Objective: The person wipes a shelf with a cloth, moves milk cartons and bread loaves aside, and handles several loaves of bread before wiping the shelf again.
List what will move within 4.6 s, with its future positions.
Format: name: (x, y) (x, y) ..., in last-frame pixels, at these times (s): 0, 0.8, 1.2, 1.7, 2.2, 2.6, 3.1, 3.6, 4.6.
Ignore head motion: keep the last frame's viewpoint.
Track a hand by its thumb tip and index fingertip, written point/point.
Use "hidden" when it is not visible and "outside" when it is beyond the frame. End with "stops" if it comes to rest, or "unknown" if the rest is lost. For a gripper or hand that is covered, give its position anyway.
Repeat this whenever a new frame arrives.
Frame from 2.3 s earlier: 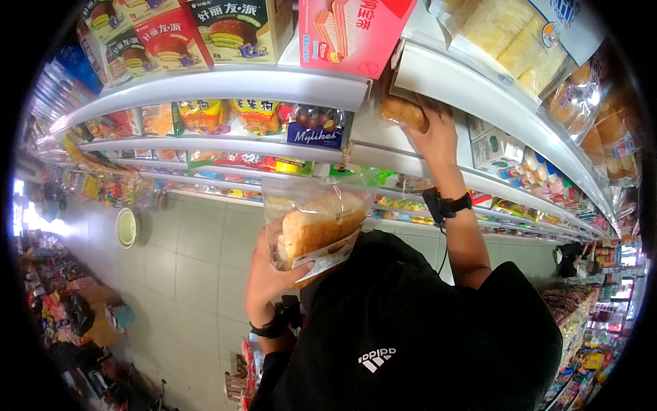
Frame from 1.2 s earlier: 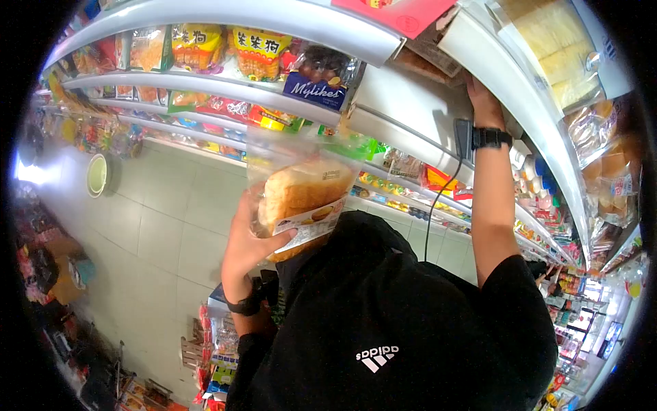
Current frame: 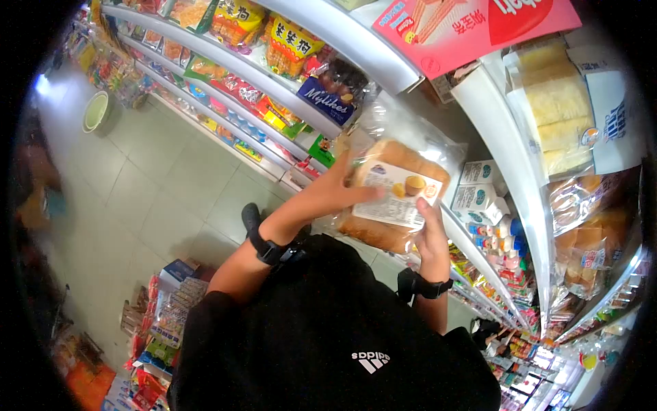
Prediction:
bagged square bread loaf: (395, 195) (434, 106) (429, 111) (432, 112) (438, 107) stops
left hand: (380, 190)/(369, 152) (290, 146)/(294, 135) (290, 146)/(290, 133) (258, 164)/(263, 152) (307, 208)/(311, 208) (334, 285)/(330, 281) (314, 382)/(327, 376) outside outside
right hand: (418, 195)/(414, 178) (456, 112)/(466, 104) (454, 122)/(470, 114) (430, 120)/(444, 114) (341, 185)/(343, 176) (325, 288)/(321, 286) (322, 331)/(318, 331) outside outside

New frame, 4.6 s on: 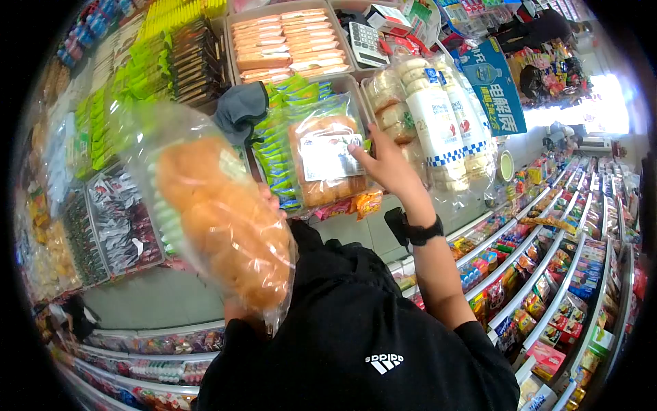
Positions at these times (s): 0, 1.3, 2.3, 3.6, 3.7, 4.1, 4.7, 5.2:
bagged long golden bread loaf: (223, 218) (462, 262) (508, 277) (496, 355) (495, 353) (493, 354) (489, 356) (500, 359)
bagged square bread loaf: (328, 157) (483, 285) (491, 361) hidden hidden hidden hidden hidden
left hand: (240, 194)/(259, 176) (454, 225)/(464, 238) (516, 276)/(509, 280) (505, 357)/(512, 355) (502, 356)/(510, 353) (496, 353)/(508, 350) (488, 352)/(507, 355) (500, 354)/(517, 350)
right hand: (351, 145)/(369, 122) (496, 299)/(490, 283) (491, 367)/(484, 375) (497, 367)/(489, 376) (497, 367)/(490, 377) (496, 365)/(490, 379) (484, 356)/(482, 376) (491, 371)/(493, 383)

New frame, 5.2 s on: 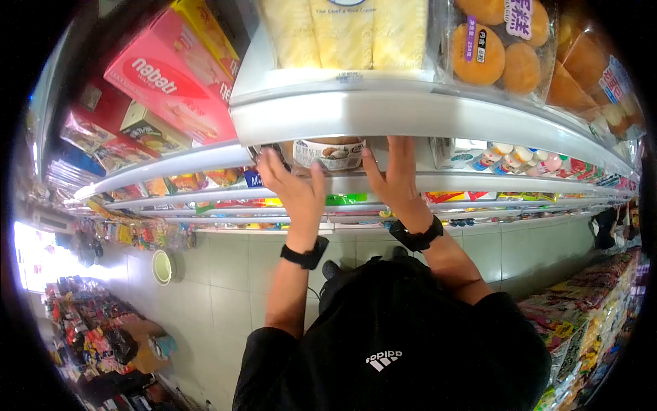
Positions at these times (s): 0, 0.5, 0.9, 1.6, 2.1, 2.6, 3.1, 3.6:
bagged long golden bread loaf: (325, 153) (351, 157) (354, 156) (366, 152) stops
left hand: (317, 160)/(270, 148) (347, 127)/(335, 110) (345, 132)/(331, 115) (354, 127)/(338, 107) (352, 117)/(338, 108) (353, 116)/(335, 101) (353, 126)/(335, 109) (344, 125)/(330, 110)
right hand: (366, 148)/(382, 114) (396, 158)/(398, 149) (394, 156)/(396, 154) stops

